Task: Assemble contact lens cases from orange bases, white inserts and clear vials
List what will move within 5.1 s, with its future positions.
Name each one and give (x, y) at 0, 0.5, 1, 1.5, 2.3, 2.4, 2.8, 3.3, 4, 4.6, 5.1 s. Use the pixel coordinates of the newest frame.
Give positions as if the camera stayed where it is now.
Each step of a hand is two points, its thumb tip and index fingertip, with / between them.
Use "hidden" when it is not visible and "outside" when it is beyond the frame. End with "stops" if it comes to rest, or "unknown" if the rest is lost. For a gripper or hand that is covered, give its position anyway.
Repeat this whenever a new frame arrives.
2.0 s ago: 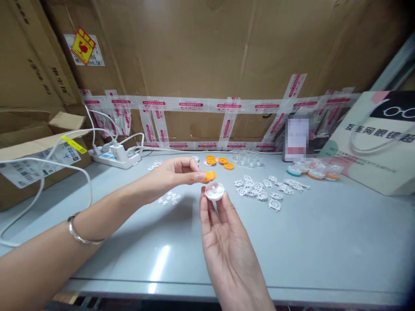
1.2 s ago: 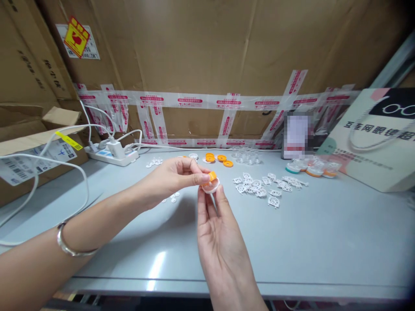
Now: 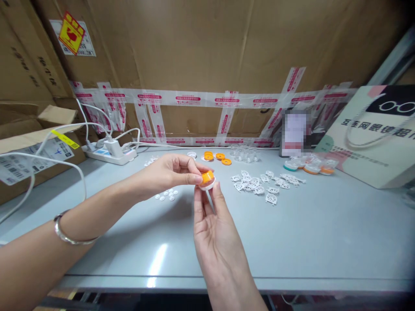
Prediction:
orange plastic cap: (207, 178) (207, 178) (207, 178) (207, 178) (208, 178) (207, 178) (207, 179) (204, 181) (202, 192) (204, 196) (205, 199)
left hand: (204, 181)/(197, 182) (206, 180)/(198, 182) (206, 180)/(197, 183) (208, 181)/(196, 185) (208, 182)/(198, 185) (208, 183)/(198, 185) (208, 186)/(206, 177) (208, 190)/(211, 178) (206, 198)/(212, 194) (204, 205)/(217, 185) (217, 187)/(220, 170)
right hand: (217, 180)/(212, 173) (216, 181)/(212, 174) (217, 180)/(212, 174) (217, 181)/(212, 174) (216, 181)/(213, 176) (215, 181)/(213, 176) (215, 182)/(213, 176) (214, 184)/(209, 178) (259, 203)/(242, 193) (268, 173)/(267, 171) (248, 164)/(246, 164)

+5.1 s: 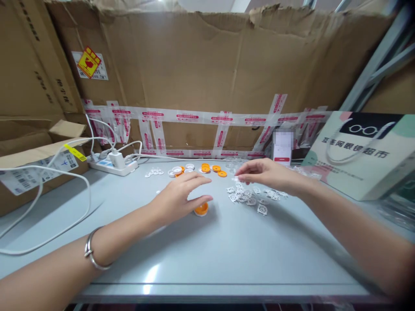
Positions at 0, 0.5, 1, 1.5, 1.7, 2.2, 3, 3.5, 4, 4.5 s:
white lens basket insert: (237, 180) (212, 192) (188, 205) (185, 195) (190, 198) (199, 205) stops
white lens basket insert: hidden hidden (257, 189) (205, 184) (198, 201) (201, 205) stops
left hand: (213, 199)/(215, 183) (207, 202)/(208, 207) (187, 216)/(188, 215) (183, 206)/(188, 207) (192, 210)/(195, 214) (198, 216)/(201, 218) (203, 219)/(202, 206) (195, 220)/(199, 211) (198, 219)/(202, 207) (203, 220)/(206, 210)
right hand: (239, 178)/(239, 178) (234, 176)/(231, 174) (256, 193)/(259, 190) (204, 182)/(218, 178) (196, 193)/(204, 191) (199, 200)/(197, 194) (201, 194)/(196, 194) (203, 200)/(193, 194) (202, 202)/(197, 196) (202, 201)/(203, 201)

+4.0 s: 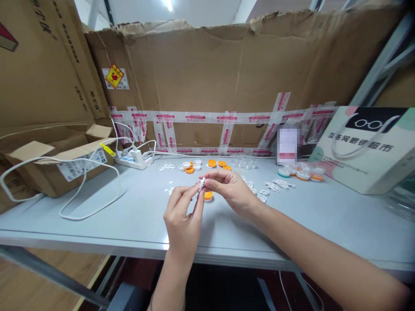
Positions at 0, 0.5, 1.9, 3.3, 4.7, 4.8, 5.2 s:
white lens basket insert: (202, 183) (204, 184) (196, 187) (207, 192) (205, 179) stops
white lens basket insert: (203, 183) (205, 184) (197, 187) (207, 192) (205, 179) hidden hidden
white lens basket insert: hidden hidden (270, 186) (211, 188) (208, 179) stops
left hand: (201, 193)/(204, 184) (205, 195)/(207, 187) (200, 194)/(194, 180) (210, 199)/(211, 184) (206, 186)/(210, 176) stops
right hand: (204, 180)/(201, 178) (204, 179)/(205, 182) (259, 180)/(262, 183) (211, 184)/(217, 180) (209, 177)/(209, 176) stops

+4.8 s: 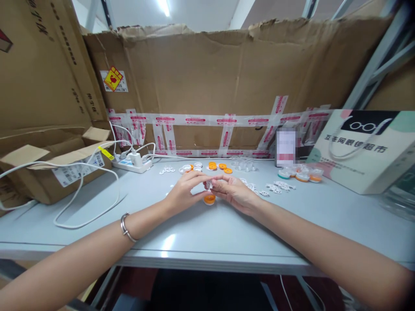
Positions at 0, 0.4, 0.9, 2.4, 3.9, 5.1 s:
orange plastic cap: (209, 199) (209, 199) (209, 199) (209, 189) (209, 189) (207, 180)
white lens basket insert: (209, 186) (209, 184) (209, 181) (210, 181) (209, 183) (208, 173)
white lens basket insert: (211, 186) (212, 185) (211, 181) (211, 181) (210, 183) (209, 173)
left hand: (211, 191)/(215, 179) (212, 192)/(214, 180) (211, 186)/(213, 176) (211, 192)/(209, 185) (210, 191)/(209, 186) (211, 181)/(212, 176)
right hand: (213, 181)/(212, 179) (212, 181)/(212, 179) (210, 176)/(213, 176) (211, 180)/(206, 179) (241, 151)/(240, 151) (213, 160)/(213, 157)

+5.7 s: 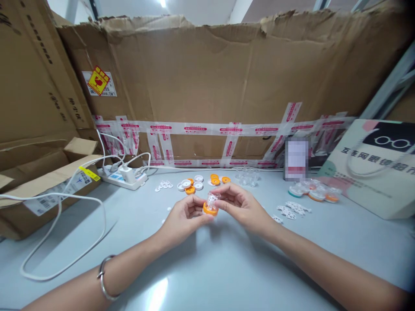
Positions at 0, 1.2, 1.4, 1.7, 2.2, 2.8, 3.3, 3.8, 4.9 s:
orange plastic cap: (210, 210) (211, 219) (212, 226) (210, 214) (210, 216) (209, 213) (211, 219) (209, 213) (210, 224)
white lens basket insert: (211, 202) (213, 210) (214, 216) (212, 206) (212, 207) (211, 204) (211, 210) (211, 202) (209, 211)
white lens basket insert: (212, 202) (213, 210) (213, 210) (212, 209) (212, 207) (211, 208) (211, 210) (211, 202) hidden
white lens basket insert: (213, 202) (213, 210) (213, 210) (213, 209) (212, 207) (212, 208) (212, 210) (211, 202) hidden
clear plastic vial: (213, 200) (213, 209) (215, 215) (213, 205) (212, 205) (211, 203) (212, 208) (211, 200) (209, 210)
left hand: (214, 217)/(208, 207) (213, 229)/(209, 217) (213, 235)/(208, 220) (213, 221)/(209, 212) (211, 225)/(210, 212) (213, 217)/(209, 207) (210, 223)/(216, 217) (208, 215)/(213, 212) (209, 222)/(209, 194)
right hand: (215, 202)/(213, 196) (215, 212)/(219, 207) (216, 217)/(220, 211) (213, 207)/(216, 201) (216, 208)/(220, 206) (213, 208)/(217, 200) (215, 208)/(219, 205) (213, 223)/(210, 195) (210, 229)/(202, 200)

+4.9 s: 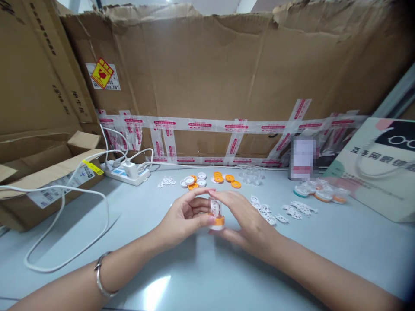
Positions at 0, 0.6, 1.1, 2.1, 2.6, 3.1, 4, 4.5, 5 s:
orange plastic cap: (217, 221) (216, 225) (218, 219) (215, 217) (215, 220) (211, 211) (210, 222) stops
white round base with stem: (217, 227) (216, 232) (219, 225) (215, 224) (215, 226) hidden hidden (208, 224) (208, 222)
white lens basket insert: (215, 208) (215, 213) (217, 207) (214, 207) (214, 209) (212, 203) (217, 212) (220, 217) (219, 216)
white lens basket insert: hidden hidden (218, 207) hidden hidden hidden hidden hidden (219, 216)
white lens basket insert: hidden hidden (218, 207) hidden hidden hidden hidden hidden (219, 216)
clear plastic vial: (216, 206) (215, 212) (217, 205) (215, 206) (215, 208) (214, 202) (220, 220) (223, 216) (222, 214)
left hand: (216, 219)/(215, 191) (213, 234)/(218, 199) (216, 233)/(218, 192) (214, 228)/(217, 196) (212, 227)/(218, 198) (218, 215)/(214, 206) (220, 233)/(222, 227) (221, 232)/(222, 224) (222, 234)/(223, 215)
right hand: (216, 227)/(209, 197) (230, 225)/(209, 201) (224, 223)/(216, 196) (225, 222)/(212, 193) (226, 222)/(214, 197) (218, 222)/(213, 195) (219, 227)/(214, 223) (217, 223)/(216, 216) (222, 222)/(216, 214)

